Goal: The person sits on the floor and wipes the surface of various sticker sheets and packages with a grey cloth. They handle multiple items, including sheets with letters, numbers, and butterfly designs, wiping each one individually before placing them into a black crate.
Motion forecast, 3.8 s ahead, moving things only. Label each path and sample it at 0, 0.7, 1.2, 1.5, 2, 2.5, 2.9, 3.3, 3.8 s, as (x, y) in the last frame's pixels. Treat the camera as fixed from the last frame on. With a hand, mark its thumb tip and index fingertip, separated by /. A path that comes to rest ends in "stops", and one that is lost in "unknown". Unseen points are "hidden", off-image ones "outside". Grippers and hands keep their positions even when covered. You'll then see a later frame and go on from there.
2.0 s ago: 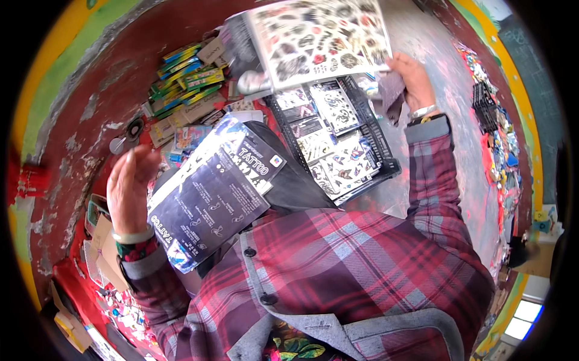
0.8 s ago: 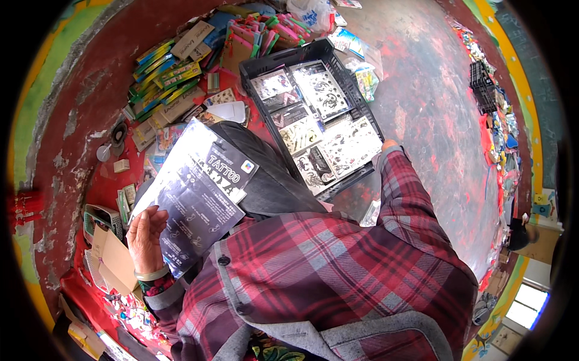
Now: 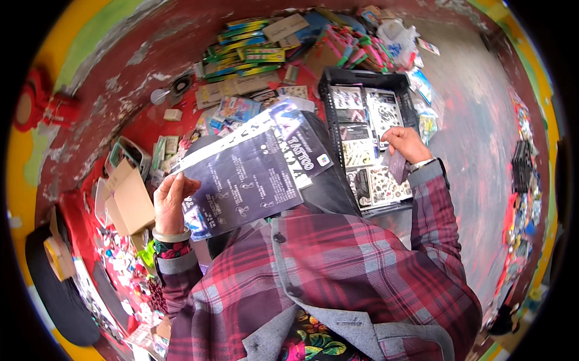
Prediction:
script-letter tattoo package: (240, 185) (231, 187) (225, 192) (228, 189) (250, 159) (257, 163) (248, 173) (262, 163) (247, 172)
grey cloth: (396, 165) (379, 164) (357, 163) (335, 161) (229, 167) (229, 139) (286, 115) (198, 173) (285, 120)
left hand: (178, 176)/(189, 182) (187, 214)/(184, 207) (184, 213)/(186, 201) (191, 211)/(192, 194) (216, 197)/(216, 170) (224, 205)/(221, 169) (223, 208)/(219, 169) (225, 206)/(224, 174) (225, 208)/(219, 170)
right hand: (386, 140)/(384, 143) (301, 205)/(275, 175) (302, 203)/(280, 175) (315, 131)/(312, 115) (221, 194)/(207, 175) (226, 161)/(210, 147) (285, 126)/(272, 109) (205, 196)/(186, 185) (294, 133)/(278, 115)

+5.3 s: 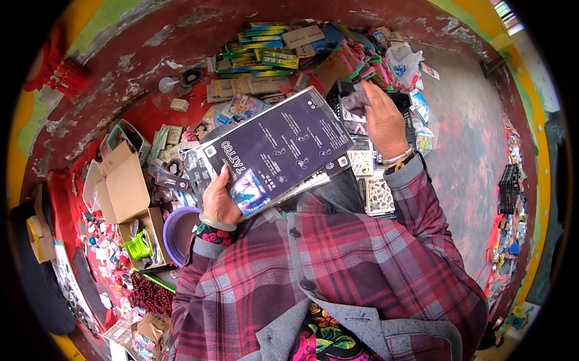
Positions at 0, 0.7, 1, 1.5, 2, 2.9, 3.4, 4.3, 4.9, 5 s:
script-letter tattoo package: (277, 151) (280, 147) (275, 153) (283, 144) (277, 147) (277, 159) (290, 164) (291, 169) stops
grey cloth: (356, 99) (269, 140) (311, 106) (242, 180) (314, 136) (306, 117) (328, 87) (328, 122) (334, 121) (336, 119)
left hand: (225, 168)/(232, 158) (225, 165)/(241, 154) (223, 167)/(236, 156) (223, 169)/(239, 161) (227, 165)/(238, 154) (232, 172)/(237, 160) (236, 176)/(242, 165) stops
right hand: (372, 108)/(364, 87) (277, 152)/(259, 133) (317, 109)/(309, 97) (261, 188)/(237, 181) (323, 156)/(307, 139) (315, 120)/(307, 102) (342, 88)/(333, 73) (334, 118)/(330, 104) (336, 115)/(335, 106) (340, 110)/(338, 103)

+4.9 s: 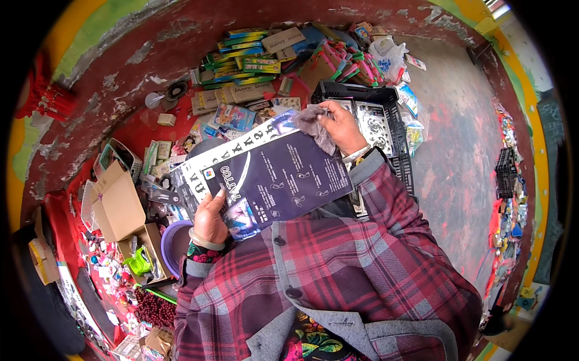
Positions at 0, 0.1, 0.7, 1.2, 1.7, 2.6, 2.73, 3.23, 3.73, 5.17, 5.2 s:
script-letter tattoo package: (276, 181) (276, 180) (276, 181) (279, 178) (277, 178) (275, 177) (276, 176) (274, 181) (281, 183) (266, 163) (264, 162)
grey cloth: (315, 125) (317, 122) (315, 124) (336, 121) (317, 116) (324, 126) (327, 120) (337, 92) (229, 169) (209, 188) (211, 191)
right hand: (316, 119)/(315, 109) (319, 113)/(318, 106) (320, 126)/(318, 110) (338, 117)/(327, 102) (325, 115)/(321, 105) (329, 118)/(328, 108) (330, 115)/(331, 107) (353, 87)/(350, 67) (240, 157)/(221, 141) (233, 195)/(213, 172) (226, 201)/(205, 179)

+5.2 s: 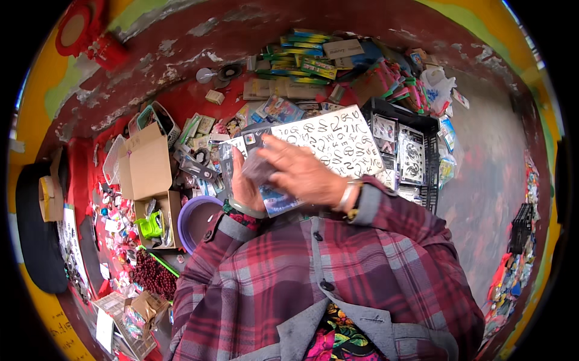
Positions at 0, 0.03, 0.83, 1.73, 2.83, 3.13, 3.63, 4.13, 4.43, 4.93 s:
script-letter tattoo package: (315, 157) (314, 156) (315, 160) (315, 161) (325, 164) (334, 170) (330, 167) (320, 164) (310, 170) (306, 162)
grey cloth: (258, 166) (257, 170) (370, 117) (377, 159) (255, 146) (271, 143) (273, 168) (274, 170) (317, 146) (413, 132)
left hand: (233, 149)/(268, 142) (233, 150)/(266, 143) (266, 158)/(281, 153) (263, 158)/(278, 154) (284, 177)/(290, 163) (290, 184)/(295, 168) (288, 188)/(295, 167) (259, 155)/(283, 151) (259, 159)/(278, 152) (243, 159)/(262, 150)
right hand: (279, 179)/(265, 152) (269, 184)/(254, 158) (376, 122)/(373, 107) (389, 168)/(381, 153) (267, 159)/(252, 143) (284, 144)/(274, 129) (287, 181)/(274, 176) (286, 183)/(273, 166) (328, 155)/(318, 139) (425, 129)/(421, 115)

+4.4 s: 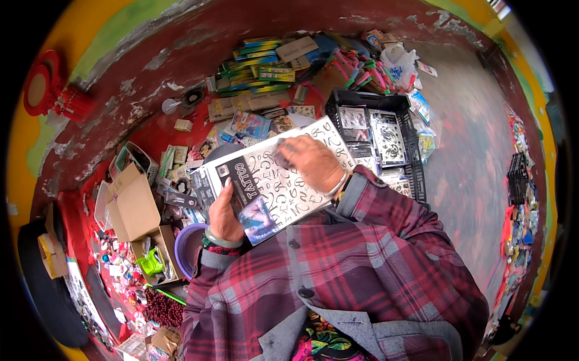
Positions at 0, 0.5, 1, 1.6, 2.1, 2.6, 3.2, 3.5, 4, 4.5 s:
script-letter tattoo package: (280, 180) (275, 174) (265, 169) (280, 178) (266, 174) (256, 168) (303, 156) (312, 170) (285, 152) (293, 166)
grey cloth: (283, 155) (379, 118) (356, 101) (257, 160) (268, 157) (352, 120) (323, 173) (336, 196) (414, 61) (317, 102)
left hand: (229, 181)/(246, 169) (214, 184)/(231, 171) (201, 177)/(213, 161) (243, 179)/(251, 155) (210, 180)/(215, 173) (158, 188)/(164, 179) (285, 177)/(298, 128) (289, 182)/(308, 167) (246, 158)/(251, 148) (268, 148)/(271, 142)
right hand: (296, 161)/(282, 148) (390, 112)/(383, 99) (393, 74)/(376, 59) (267, 174)/(247, 129) (287, 158)/(272, 134) (358, 125)/(349, 106) (345, 159)/(330, 141) (358, 177)/(340, 154) (444, 41)/(391, 24) (327, 114)/(300, 84)

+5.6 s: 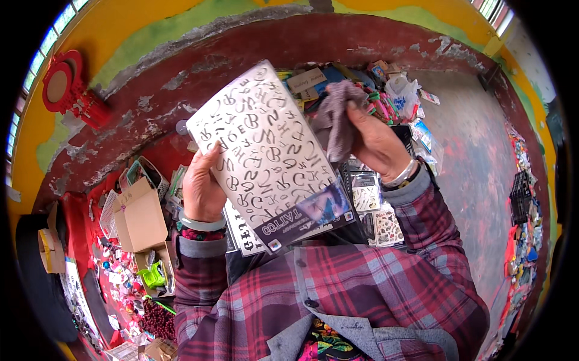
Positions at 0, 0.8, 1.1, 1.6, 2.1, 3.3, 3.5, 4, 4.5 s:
script-letter tattoo package: (267, 158) (271, 152) (243, 134) (237, 146) (255, 151) (234, 144) (247, 152) (242, 136) (388, 113)
grey cloth: (339, 117) (331, 142) (323, 151) (318, 136) (262, 161) (284, 146) (315, 128) (362, 189) (427, 173)
left hand: (215, 145)/(221, 134) (218, 141)/(216, 125) (216, 157)/(249, 136) (221, 168)/(231, 144) (260, 200)/(267, 160) (213, 183)/(216, 171) (209, 183)/(207, 184) (199, 169)/(199, 164) (248, 159)/(261, 146)
right hand: (352, 104)/(328, 98) (324, 145)/(320, 128) (287, 185)/(279, 169) (316, 128)/(320, 100) (270, 164)/(248, 138) (288, 181)/(274, 159) (327, 138)/(317, 120) (349, 149)/(332, 156) (427, 146)/(425, 138)

